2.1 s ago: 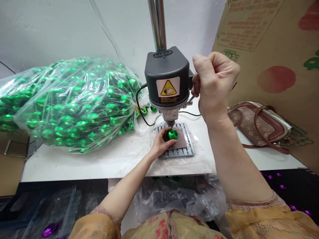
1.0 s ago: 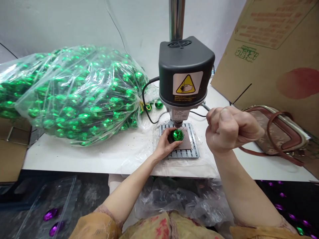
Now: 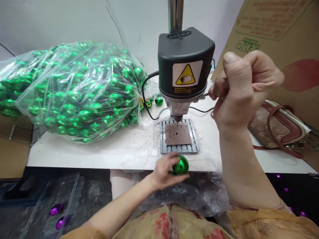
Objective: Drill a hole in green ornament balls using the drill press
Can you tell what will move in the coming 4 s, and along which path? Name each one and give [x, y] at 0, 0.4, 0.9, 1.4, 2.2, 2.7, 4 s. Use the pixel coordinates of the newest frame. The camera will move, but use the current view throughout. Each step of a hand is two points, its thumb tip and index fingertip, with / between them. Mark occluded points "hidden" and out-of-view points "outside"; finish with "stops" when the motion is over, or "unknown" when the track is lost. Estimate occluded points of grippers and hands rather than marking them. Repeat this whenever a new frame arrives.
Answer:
shiny green ornament ball: [180, 165] [177, 178] hidden hidden hidden hidden hidden
shiny green ornament ball: [159, 101] [159, 101] [153, 107] [149, 112] [174, 129] [178, 130] [177, 131]
metal drill press feed lever: [209, 94] [208, 94] [206, 91] [206, 91] [212, 93] [213, 94] [208, 103]
left hand: [186, 175]/[182, 160] [163, 169]/[164, 165] unknown
right hand: [226, 56]/[234, 85] [229, 57]/[231, 86] [224, 59]/[228, 89] [228, 59]/[229, 89] [228, 58]/[229, 92] [230, 58]/[230, 93] [216, 110]/[225, 128]

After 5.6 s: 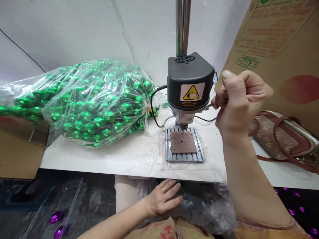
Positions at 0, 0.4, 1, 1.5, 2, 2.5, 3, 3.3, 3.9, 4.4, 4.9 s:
shiny green ornament ball: [154, 113] [154, 113] [164, 122] [175, 134] [181, 136] [183, 138] [183, 138] [183, 138] [183, 138] [183, 138] [187, 195]
metal drill press feed lever: [211, 105] [211, 104] [211, 103] [213, 103] [215, 104] [214, 104] [213, 110] [212, 111] [211, 114] [213, 103] [213, 102]
left hand: [173, 198]/[181, 193] [153, 123]/[158, 120] unknown
right hand: [225, 73]/[231, 97] [224, 73]/[230, 96] [224, 72]/[231, 97] [226, 70]/[230, 98] [226, 69]/[231, 98] [227, 73]/[231, 101] [226, 107]/[229, 127] [222, 113]/[228, 131] [217, 124]/[225, 138] [224, 65]/[231, 93] [223, 58]/[229, 87]

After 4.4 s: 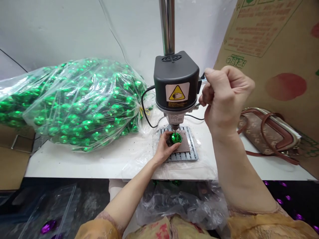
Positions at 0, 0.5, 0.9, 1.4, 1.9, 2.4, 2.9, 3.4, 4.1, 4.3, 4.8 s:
shiny green ornament ball: [176, 138] [181, 195] [172, 186] hidden hidden hidden hidden hidden hidden hidden hidden
shiny green ornament ball: hidden hidden hidden hidden hidden [149, 136] [161, 140] [162, 136] [171, 137] [172, 137] [176, 138]
left hand: [180, 143]/[174, 133] [184, 207]/[189, 199] [152, 158]/[158, 155] [142, 119]/[146, 116] unknown
right hand: [209, 64]/[217, 93] [208, 58]/[215, 87] [207, 65]/[214, 88] [206, 65]/[212, 90] [207, 65]/[214, 90] [207, 65]/[212, 90] [208, 64]/[215, 89] [208, 64]/[215, 89] [210, 60]/[218, 89] stops

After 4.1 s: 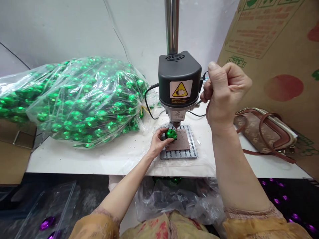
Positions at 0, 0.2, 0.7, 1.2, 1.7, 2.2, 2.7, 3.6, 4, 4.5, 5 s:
shiny green ornament ball: [171, 135] [172, 135] [176, 136] [176, 136] [177, 136] [177, 137] [177, 136] [183, 172] [176, 183] hidden hidden
metal drill press feed lever: [201, 100] [201, 100] [201, 101] [201, 106] [201, 108] [201, 111] [201, 109] [200, 102] stops
left hand: [173, 138]/[168, 130] [176, 140]/[170, 130] [182, 141]/[175, 131] [182, 141]/[175, 132] [183, 141]/[175, 132] [182, 142]/[176, 132] [183, 141]/[176, 132] [184, 184]/[185, 164] [172, 199]/[184, 189] [144, 120]/[149, 119] [148, 114]/[148, 111]
right hand: [211, 60]/[218, 87] [210, 61]/[218, 87] [211, 62]/[217, 88] [213, 91]/[218, 113] [212, 108]/[219, 125] [208, 117]/[217, 131] [209, 103]/[218, 123] [212, 71]/[217, 95] [212, 72]/[217, 94] [212, 74]/[216, 96] [212, 74]/[214, 97]

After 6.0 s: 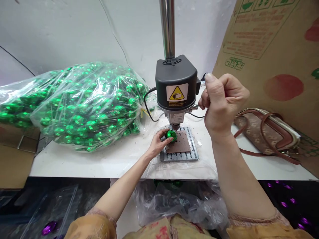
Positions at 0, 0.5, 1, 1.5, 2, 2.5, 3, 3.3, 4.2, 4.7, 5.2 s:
shiny green ornament ball: [171, 135] [175, 137] [177, 138] [177, 138] [177, 138] [177, 139] [177, 161] hidden hidden hidden hidden
metal drill press feed lever: [199, 106] [199, 105] [198, 105] [198, 110] [199, 112] [198, 115] [198, 104] stops
left hand: [174, 137]/[171, 129] [179, 141]/[175, 131] [182, 143]/[176, 132] [182, 143]/[176, 133] [181, 143]/[176, 133] [181, 143]/[176, 133] [184, 168]/[176, 154] [184, 204]/[188, 195] [140, 134]/[142, 127] [146, 127]/[149, 126] [152, 132]/[148, 125]
right hand: [208, 73]/[215, 98] [208, 74]/[215, 99] [209, 77]/[214, 102] [209, 107]/[218, 125] [206, 117]/[217, 133] [203, 125]/[213, 138] [205, 73]/[215, 95] [205, 76]/[213, 95] [208, 76]/[212, 96] [207, 75]/[212, 97] [206, 77]/[211, 99]

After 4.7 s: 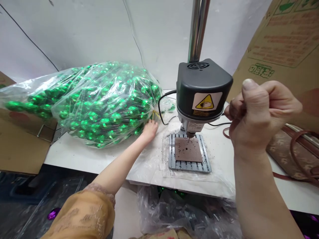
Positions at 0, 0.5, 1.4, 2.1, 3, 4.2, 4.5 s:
shiny green ornament ball: hidden [157, 133] [184, 142] [188, 145] [188, 145] [192, 203] hidden
metal drill press feed lever: [225, 114] [225, 114] [229, 115] [229, 115] [224, 123] [227, 117] [226, 117]
left hand: [156, 129]/[159, 128] [162, 136]/[158, 128] [186, 145]/[181, 137] [193, 151]/[187, 140] [193, 151]/[187, 140] [189, 220]/[199, 218] [163, 146]/[169, 145]
right hand: [245, 83]/[247, 108] [244, 85]/[245, 110] [250, 81]/[250, 110] [250, 84]/[250, 112] [236, 131]/[244, 149] [248, 88]/[251, 114] [250, 91]/[248, 116]

